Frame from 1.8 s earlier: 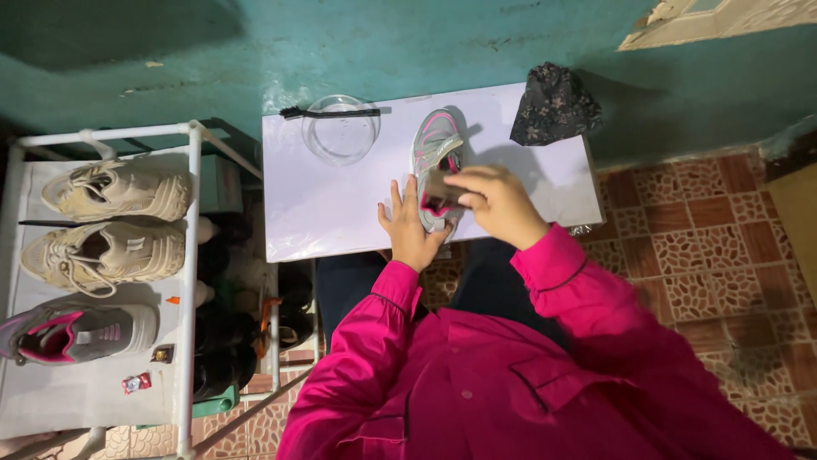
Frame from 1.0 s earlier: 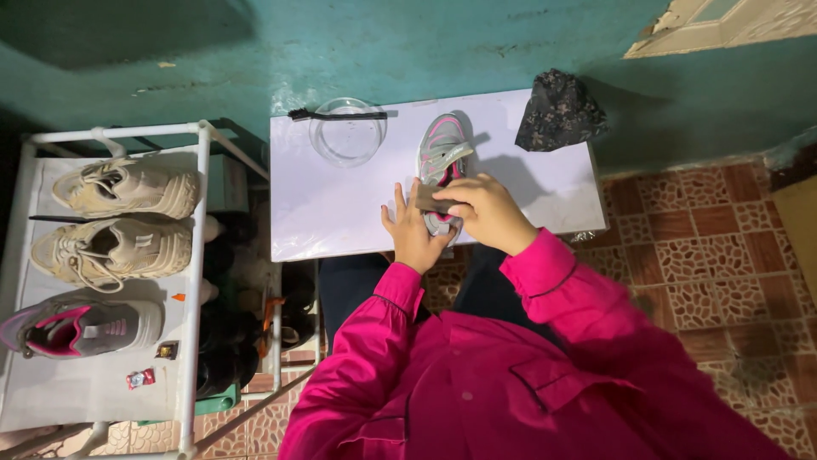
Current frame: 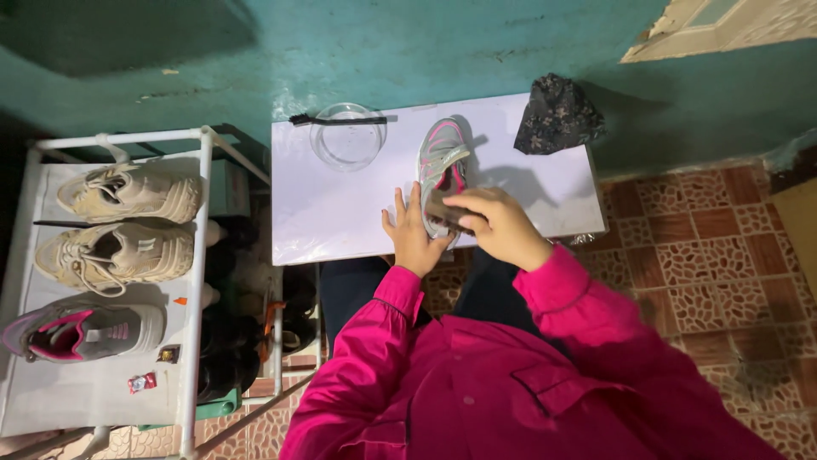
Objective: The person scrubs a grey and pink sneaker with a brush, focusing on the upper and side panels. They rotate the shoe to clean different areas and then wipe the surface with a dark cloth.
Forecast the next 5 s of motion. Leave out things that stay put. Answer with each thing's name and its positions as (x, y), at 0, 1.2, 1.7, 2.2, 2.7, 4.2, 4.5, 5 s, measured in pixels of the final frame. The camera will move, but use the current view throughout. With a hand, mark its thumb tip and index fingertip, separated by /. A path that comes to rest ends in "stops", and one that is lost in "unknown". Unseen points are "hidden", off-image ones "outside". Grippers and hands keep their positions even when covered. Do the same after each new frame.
grey and pink strap sneaker: (443, 174) (446, 168) (456, 192) (452, 186) (450, 185) (449, 189) stops
wooden shoe brush: (448, 211) (514, 181) (501, 168) (466, 179) (468, 187) (481, 173) (477, 169) (466, 183)
left hand: (453, 236)/(416, 183) (462, 224)/(445, 212) (441, 228)/(425, 224) (464, 252)/(425, 204) (454, 252)/(432, 203) (448, 258)/(410, 210) (451, 258)/(417, 213) (450, 261)/(417, 212)
right hand: (458, 216)/(444, 199) (524, 186)/(541, 148) (508, 183)/(520, 141) (483, 192)/(464, 167) (452, 195)/(464, 174) (466, 203)/(482, 142) (463, 198)/(479, 135) (458, 218)/(466, 145)

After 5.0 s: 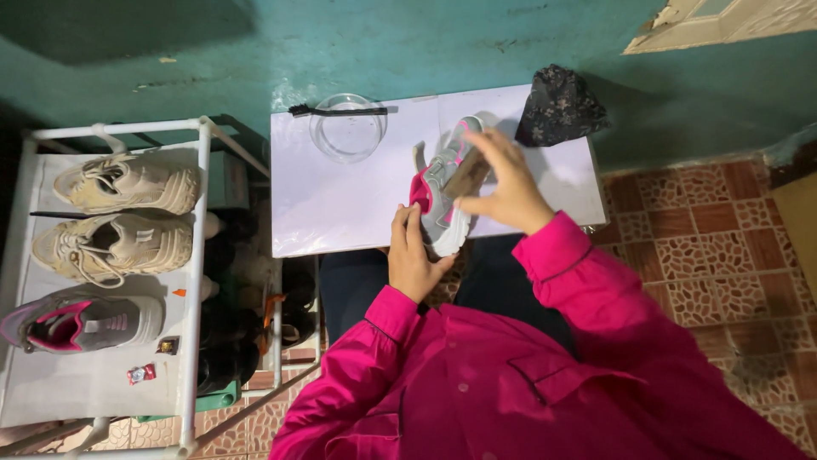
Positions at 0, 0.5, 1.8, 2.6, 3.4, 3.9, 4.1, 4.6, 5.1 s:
grey and pink strap sneaker: (444, 183) (446, 179) (451, 175) (469, 170) (469, 167) (469, 169) (470, 170) (445, 162) (439, 165)
wooden shoe brush: (467, 175) (466, 190) (467, 206) (489, 192) (490, 184) (503, 174) (493, 192) (500, 184) (499, 169)
left hand: (451, 254)/(417, 205) (451, 254)/(413, 201) (454, 256)/(419, 201) (449, 233)/(450, 200) (450, 228)/(458, 215) (449, 227)/(450, 202) (443, 228)/(448, 197) (453, 219)/(447, 196) (463, 216)/(448, 201)
right hand: (459, 211)/(467, 137) (458, 221)/(457, 154) (458, 239)/(458, 167) (477, 228)/(495, 155) (471, 217)/(505, 144) (483, 202)/(523, 134) (474, 224)/(508, 150) (479, 207)/(528, 140) (476, 189)/(522, 123)

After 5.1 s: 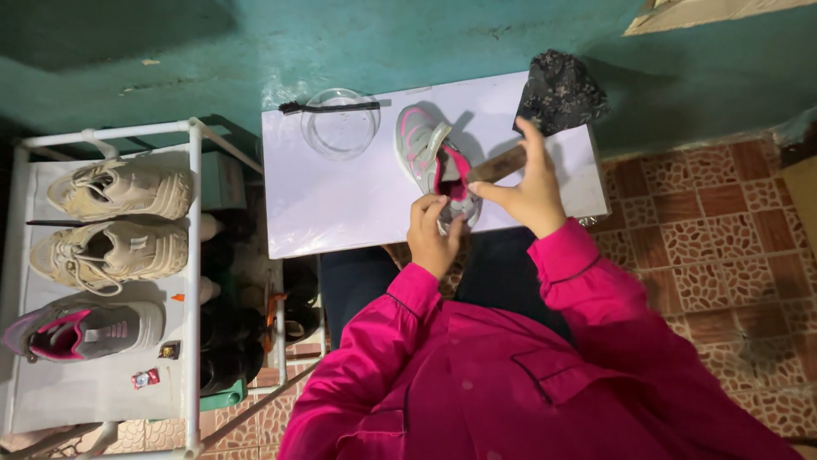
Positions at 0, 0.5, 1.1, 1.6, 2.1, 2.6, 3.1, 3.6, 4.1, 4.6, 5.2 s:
grey and pink strap sneaker: (435, 162) (433, 165) (432, 161) (434, 160) (431, 161) (427, 160) (434, 160) (464, 173) (457, 162) (459, 166) (438, 189)
wooden shoe brush: (497, 166) (491, 178) (487, 194) (505, 191) (487, 211) (475, 219) (521, 188) (493, 203) (498, 173) (516, 153) (507, 164)
left hand: (462, 214)/(445, 200) (459, 220)/(441, 193) (457, 219)/(448, 194) (436, 219)/(447, 187) (436, 232)/(456, 178) (440, 229)/(456, 181) (431, 226)/(460, 189) (427, 218)/(447, 208) (466, 233)/(468, 205) (455, 220)/(460, 213) (430, 218)/(429, 200)
right hand: (474, 187)/(520, 117) (468, 206)/(504, 129) (470, 231)/(505, 149) (486, 217)/(529, 163) (471, 238)/(504, 183) (460, 250)/(485, 192) (499, 214)/(548, 165) (475, 242)/(516, 166) (476, 204)/(522, 135) (491, 177)/(537, 108) (489, 188)/(520, 125)

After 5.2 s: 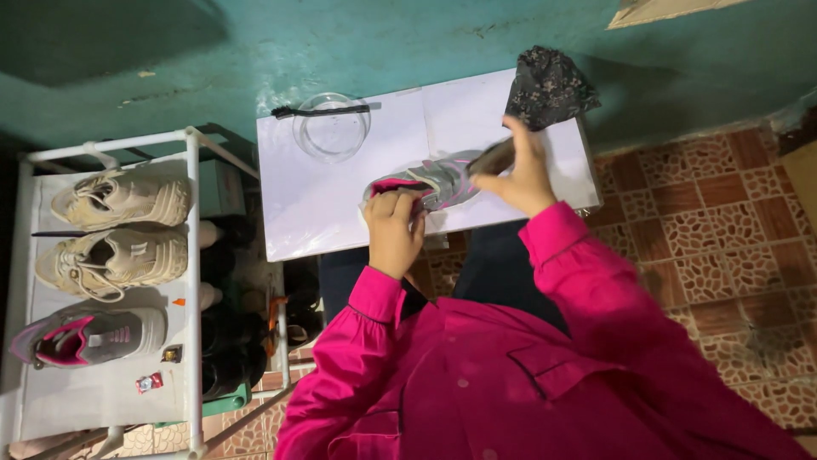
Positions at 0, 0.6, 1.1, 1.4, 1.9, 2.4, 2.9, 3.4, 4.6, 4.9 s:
wooden shoe brush: (494, 158) (505, 156) (510, 159) (511, 159) (503, 160) (490, 179) (493, 174) (497, 161) (484, 150) (490, 156)
left hand: (422, 215)/(419, 197) (423, 213)/(420, 201) (421, 214)/(419, 205) (422, 213)/(418, 205) (421, 213)/(418, 205) (422, 215)/(417, 210) (426, 216)/(422, 212) stops
right hand: (478, 183)/(505, 119) (484, 160)/(520, 112) (489, 173)/(520, 121) (486, 177)/(521, 123) (489, 181)/(516, 118) (481, 213)/(490, 143) (484, 203)/(498, 143) (484, 190)/(509, 129) (486, 129)/(480, 137) (493, 138)/(491, 142)

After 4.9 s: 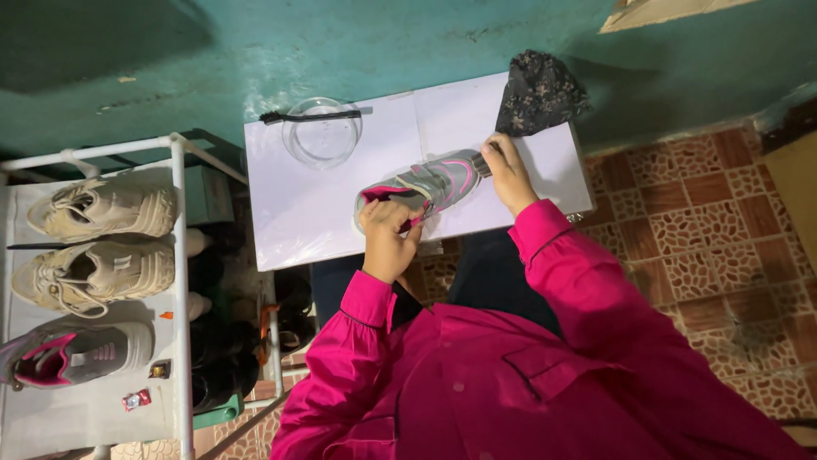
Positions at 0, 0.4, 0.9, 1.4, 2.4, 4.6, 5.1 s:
wooden shoe brush: (484, 161) (492, 152) (492, 153) (487, 153) (491, 166) (507, 172) (509, 173)
right hand: (488, 143)/(485, 147) (491, 148)/(494, 134) (484, 168)/(489, 136) (485, 168)/(485, 135) (485, 153)/(493, 139) (511, 163)/(523, 147) (513, 163)/(523, 148)

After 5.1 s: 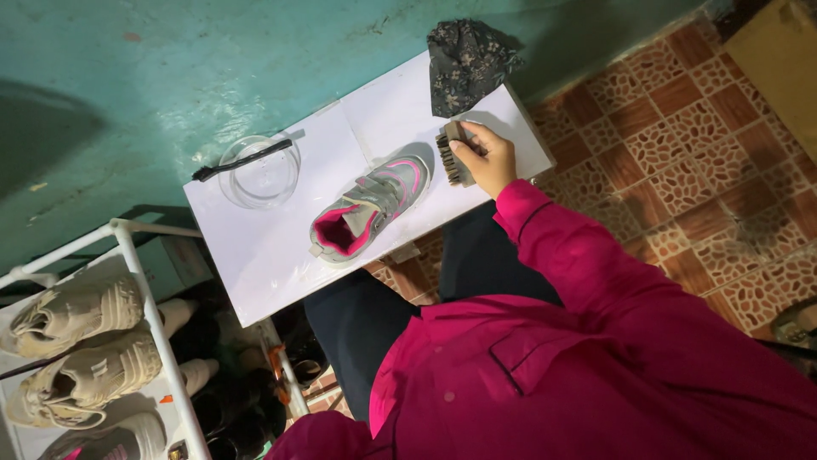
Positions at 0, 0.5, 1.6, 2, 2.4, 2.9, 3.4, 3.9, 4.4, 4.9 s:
grey and pink strap sneaker: (371, 207) (371, 207) (372, 205) (371, 205) (375, 210) (350, 222) stops
wooden shoe brush: (454, 153) (453, 153) (484, 121) (490, 117) (490, 117) (487, 120) (455, 154) (447, 165) (473, 145) (536, 85)
right hand: (455, 143)/(461, 125) (453, 142)/(457, 125) (487, 114)/(490, 99) (493, 110)/(495, 98) (490, 109)/(495, 101) (482, 123)/(495, 100) (457, 164)/(463, 131) (456, 171)/(454, 137) (474, 156)/(479, 115) (536, 95)/(559, 73)

